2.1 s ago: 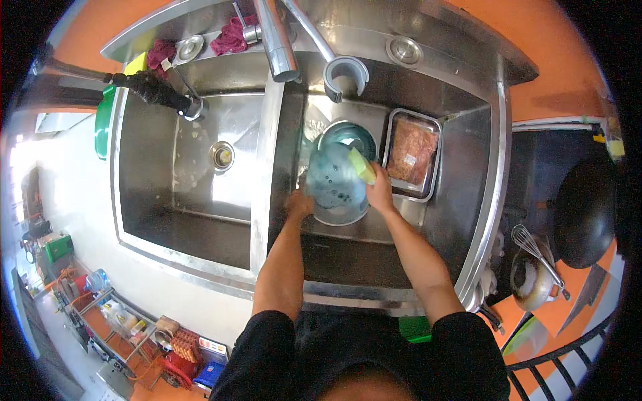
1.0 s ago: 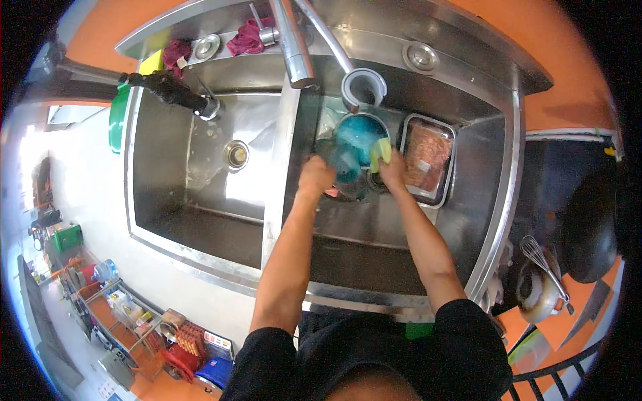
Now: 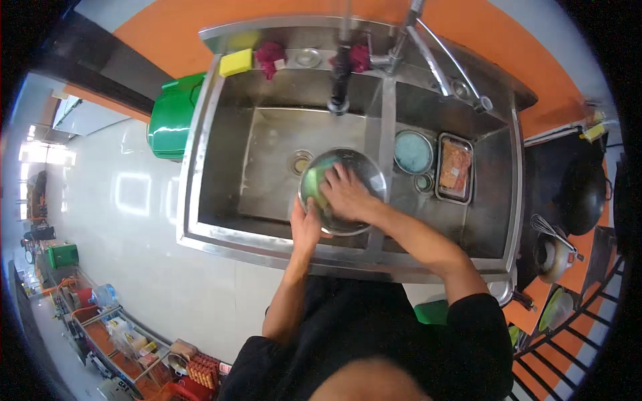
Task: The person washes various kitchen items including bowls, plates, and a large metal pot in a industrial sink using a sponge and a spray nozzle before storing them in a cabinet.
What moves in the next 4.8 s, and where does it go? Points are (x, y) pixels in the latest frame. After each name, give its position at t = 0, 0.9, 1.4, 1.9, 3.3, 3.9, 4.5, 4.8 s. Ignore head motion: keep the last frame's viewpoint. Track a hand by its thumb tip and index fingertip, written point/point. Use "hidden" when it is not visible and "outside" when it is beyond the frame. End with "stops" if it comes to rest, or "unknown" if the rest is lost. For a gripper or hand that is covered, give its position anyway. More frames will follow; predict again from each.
stainless steel mixing bowl: (344, 190) (309, 185) (290, 173) (273, 154) (287, 186) (281, 199) (265, 179) (274, 205)
yellow-green sponge: (318, 183) (291, 162) (310, 151) (315, 156) (305, 144) (270, 147) (238, 178) (259, 151)
left hand: (311, 198)/(306, 186) (282, 191)/(279, 178) (267, 180)/(258, 159) (237, 155)/(255, 148) (266, 172)/(270, 168) (265, 183)/(272, 175) (240, 181)/(246, 170) (245, 180)/(258, 176)
right hand: (330, 197)/(329, 184) (293, 172)/(294, 160) (314, 154)/(320, 141) (316, 178)/(315, 157) (272, 165)/(277, 147) (276, 172)/(278, 154) (238, 180)/(235, 160) (263, 164)/(273, 153)

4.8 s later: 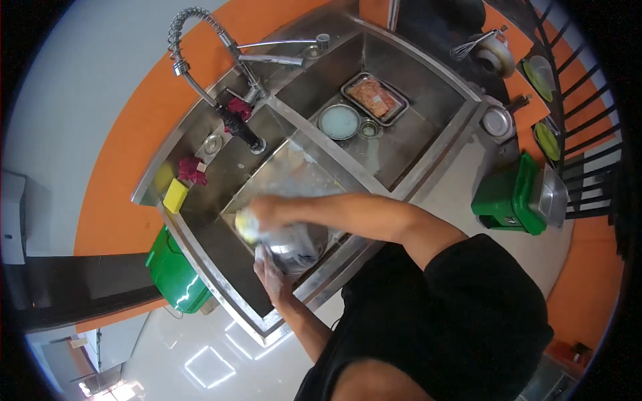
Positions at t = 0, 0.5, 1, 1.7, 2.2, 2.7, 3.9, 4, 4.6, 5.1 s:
stainless steel mixing bowl: (293, 246) (264, 226) (303, 227) (272, 227) (275, 223) (276, 227) (300, 218) (300, 206) (322, 197) (300, 183)
yellow-green sponge: (246, 225) (253, 195) (267, 199) (267, 246) (252, 229) (252, 225) (304, 138) (343, 100) hidden hidden
black spray nozzle on spring hose: (241, 129) (241, 129) (241, 129) (241, 129) (241, 129) (241, 129) hidden hidden (244, 125) (251, 172)
left hand: (256, 250)/(262, 240) (244, 246)/(259, 241) (277, 229)/(287, 227) (264, 247)/(266, 238) (263, 231)/(275, 230) (255, 236)/(258, 228) (273, 238)/(286, 242) (288, 216)/(291, 215) (310, 190)/(308, 193) (290, 183)/(289, 182)
right hand: (257, 229)/(255, 216) (276, 215)/(265, 191) (267, 187)/(269, 188) (274, 234)/(260, 219) (262, 221)/(250, 209) (263, 213)/(250, 206) (304, 140)/(304, 139) (348, 99)/(351, 91) (240, 128)/(241, 122) (241, 151)/(249, 152)

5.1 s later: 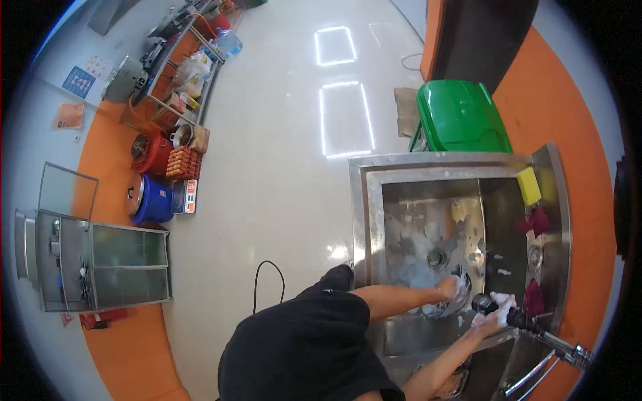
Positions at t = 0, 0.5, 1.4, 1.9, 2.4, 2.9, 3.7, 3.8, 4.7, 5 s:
stainless steel mixing bowl: (448, 294) (441, 293) (456, 295) (467, 300) (452, 298) (451, 313) (434, 289) (431, 292) (420, 288) (420, 288)
black spray nozzle on spring hose: (500, 312) (526, 335) (509, 316) (514, 306) (509, 301) (505, 325) (484, 325) (478, 324) (499, 306) (495, 323)
left hand: (456, 287)/(457, 285) (435, 280)/(434, 281) (465, 309)/(464, 305) (475, 292)/(478, 290) (459, 296)/(459, 293) (456, 290)/(452, 296) (406, 308)/(418, 311) (397, 307)/(408, 310) (503, 318)/(507, 303) (496, 336)/(492, 328)
right hand: (513, 295)/(508, 301) (525, 324)/(532, 331) (515, 308)/(522, 306) (537, 292)/(519, 299) (541, 296)/(530, 289) (531, 318)/(516, 321) (516, 324)/(495, 330) (514, 329)/(494, 333) (464, 290)/(474, 294) (446, 301)/(445, 294)

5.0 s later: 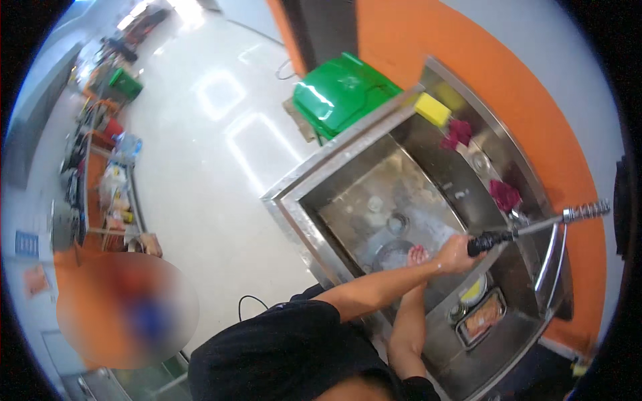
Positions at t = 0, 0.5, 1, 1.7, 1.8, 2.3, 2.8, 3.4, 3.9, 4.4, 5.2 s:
stainless steel mixing bowl: (394, 259) (394, 259) (394, 259) (394, 259) (394, 259) (400, 255) (401, 266) (414, 244) (401, 268) (408, 272) (414, 259)
black spray nozzle on spring hose: (471, 248) (465, 253) (462, 250) (462, 254) (463, 252) (464, 240) (456, 231) (448, 232) (452, 231) (457, 234) (451, 236)
left hand: (482, 255)/(475, 251) (478, 260)/(470, 256) (473, 252)/(464, 251) (473, 259)/(466, 256) (475, 262)/(468, 259) (478, 250)/(468, 247) (473, 246)/(457, 240) (465, 231)/(454, 231) (473, 233)/(459, 235) (477, 238)/(465, 235) (471, 240)/(461, 238)

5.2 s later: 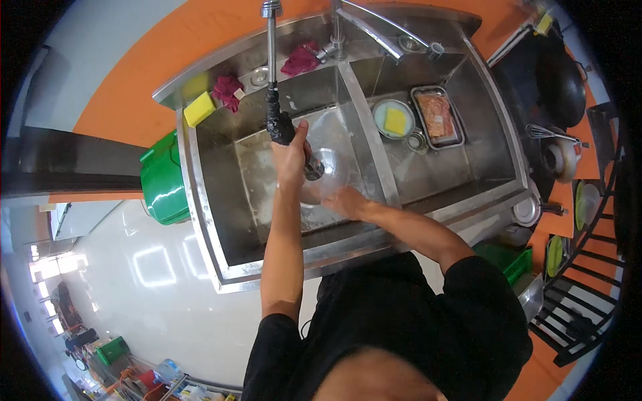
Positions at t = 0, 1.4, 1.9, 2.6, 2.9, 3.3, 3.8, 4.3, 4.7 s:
stainless steel mixing bowl: (323, 177) (305, 179) (319, 150) (320, 143) (316, 158) (313, 184) (315, 167) (328, 186) (328, 192)
black spray nozzle on spring hose: (293, 145) (283, 139) (299, 67) (293, 80) (289, 125) (284, 133) (281, 140) (282, 137) (288, 140)
left hand: (306, 123)/(300, 133) (297, 118)/(293, 130) (318, 65)/(316, 61) (305, 71)/(303, 76) (298, 109)/(296, 124) (296, 119)/(290, 127) stops
right hand: (329, 203)/(324, 201) (324, 207)/(317, 206) (325, 180)/(315, 175) (325, 169)/(317, 162) (312, 170)/(316, 167) (325, 166)/(321, 165) (316, 200)/(312, 197) (333, 215)/(335, 212) (327, 179)/(324, 169)

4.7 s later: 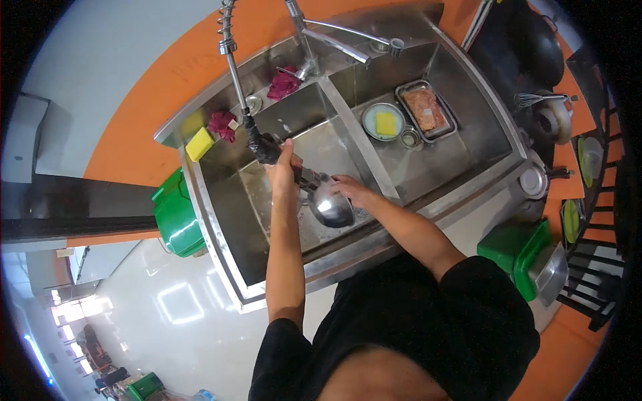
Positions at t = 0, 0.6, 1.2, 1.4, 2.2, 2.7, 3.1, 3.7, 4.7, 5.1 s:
stainless steel mixing bowl: (332, 204) (332, 194) (315, 187) (302, 205) (276, 199) (436, 323) (503, 369) outside hidden hidden
black spray nozzle on spring hose: (281, 160) (290, 159) (275, 165) (265, 171) (273, 91) hidden hidden hidden hidden hidden
left hand: (290, 141)/(286, 151) (297, 140)/(295, 151) (288, 146)/(283, 155) (277, 142)/(274, 159) (246, 181)/(249, 179) (437, 234)/(435, 211) (507, 358)/(509, 356) outside (472, 388)/(470, 384) (469, 371)/(468, 368)
right hand: (329, 192)/(325, 183) (321, 211)/(317, 210) (331, 218)/(324, 214) (310, 212)/(305, 205) (312, 196)/(324, 180) (462, 306)/(475, 298) (485, 374)/(499, 381) outside unknown

